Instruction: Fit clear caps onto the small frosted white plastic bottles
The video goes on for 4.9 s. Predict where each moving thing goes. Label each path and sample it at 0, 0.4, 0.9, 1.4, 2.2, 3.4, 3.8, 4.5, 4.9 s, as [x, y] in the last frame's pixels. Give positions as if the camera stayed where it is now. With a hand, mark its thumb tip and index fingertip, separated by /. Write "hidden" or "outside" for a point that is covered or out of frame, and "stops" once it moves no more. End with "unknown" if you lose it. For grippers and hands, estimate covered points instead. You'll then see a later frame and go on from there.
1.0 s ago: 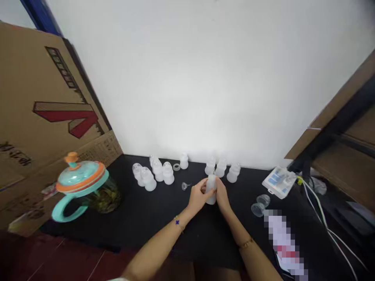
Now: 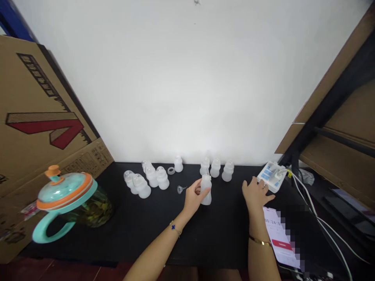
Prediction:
frosted white plastic bottle: [206, 190] [207, 190] [207, 191] [206, 190] [206, 190] [205, 189] [206, 190] [209, 193] [213, 198]
clear dome cap: hidden hidden hidden hidden [223, 198] [215, 185] [216, 182] [223, 174] [225, 174]
clear dome cap: hidden hidden hidden hidden [216, 191] hidden hidden [202, 183] [202, 183]
left hand: [209, 188]/[205, 180] [210, 189]/[206, 180] [210, 189]/[206, 181] [209, 188]/[205, 180] [209, 188]/[205, 179] [209, 188]/[204, 179] [209, 188]/[205, 179] [213, 193]/[208, 182] [217, 200]/[214, 186]
right hand: [248, 181]/[253, 178] [249, 184]/[252, 182] [238, 184]/[242, 184] [213, 183]/[216, 180] [215, 188]/[220, 181] [212, 188]/[212, 182] [216, 181]/[217, 176] [225, 173]/[227, 169] [228, 171]/[226, 169]

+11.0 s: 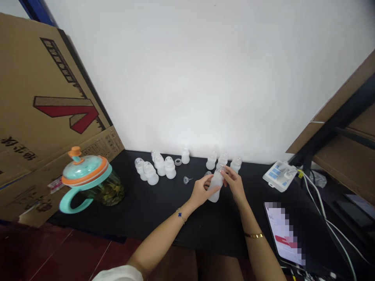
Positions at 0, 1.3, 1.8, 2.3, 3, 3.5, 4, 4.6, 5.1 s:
frosted white plastic bottle: [216, 187] [209, 182] [209, 182] [210, 181] [210, 181] [210, 182] [210, 182] [211, 180] [208, 181]
clear dome cap: [221, 170] [210, 165] [211, 165] [211, 165] [211, 165] [211, 166] [211, 164] [212, 163] [208, 166]
left hand: [220, 187]/[215, 175] [207, 176]/[204, 165] [205, 176]/[205, 167] [200, 177]/[202, 169] [200, 180]/[202, 167] [202, 180]/[203, 168] [202, 179]/[203, 168] [204, 182]/[207, 167] [201, 182]/[203, 169]
right hand: [222, 171]/[221, 165] [208, 182]/[215, 167] [209, 183]/[215, 169] [204, 185]/[216, 168] [203, 186]/[216, 168] [204, 187]/[217, 170] [203, 187]/[215, 171] [203, 184]/[217, 168] [201, 187]/[214, 167]

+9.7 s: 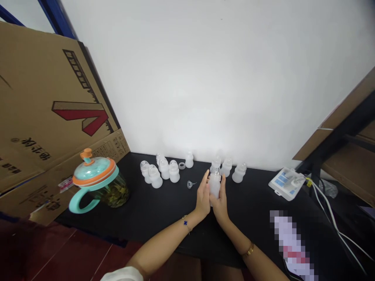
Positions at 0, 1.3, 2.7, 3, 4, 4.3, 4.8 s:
frosted white plastic bottle: [214, 187] [214, 187] [224, 186] [255, 178] [253, 178] stops
clear dome cap: [216, 174] [214, 172] [226, 171] [272, 171] [256, 171] stops
left hand: [207, 183]/[209, 171] [208, 182]/[211, 174] [213, 181]/[215, 177] [218, 185]/[220, 186] [227, 202]/[222, 205] [224, 196]/[220, 201] [208, 179]/[207, 177]
right hand: [209, 190]/[221, 174] [210, 190]/[219, 175] [222, 183]/[233, 172] [255, 176]/[274, 175] [249, 175]/[259, 171] [248, 175]/[258, 170] [249, 176]/[263, 170]

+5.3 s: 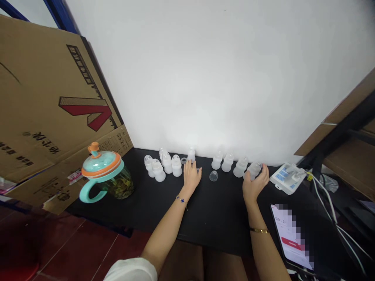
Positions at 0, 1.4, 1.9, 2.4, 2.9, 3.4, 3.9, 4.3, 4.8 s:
clear bottle nipple: [198, 177] [198, 177] [208, 175] [221, 173] [224, 173] [225, 171] [223, 172] [225, 172] [224, 168]
left hand: [200, 167]/[196, 161] [204, 169]/[195, 163] [204, 174]/[205, 172] [210, 168]/[212, 173] [212, 171]/[215, 176] [217, 176]/[215, 173] [213, 173]/[211, 173] [212, 174]/[210, 177] [215, 177]/[218, 176]
right hand: [250, 170]/[263, 163] [238, 171]/[237, 165] [225, 174]/[219, 172] [219, 175]/[217, 170] [217, 175]/[217, 172] [218, 175]/[218, 176] [215, 177]/[214, 176] [216, 176]/[214, 174] [218, 175]/[216, 175]

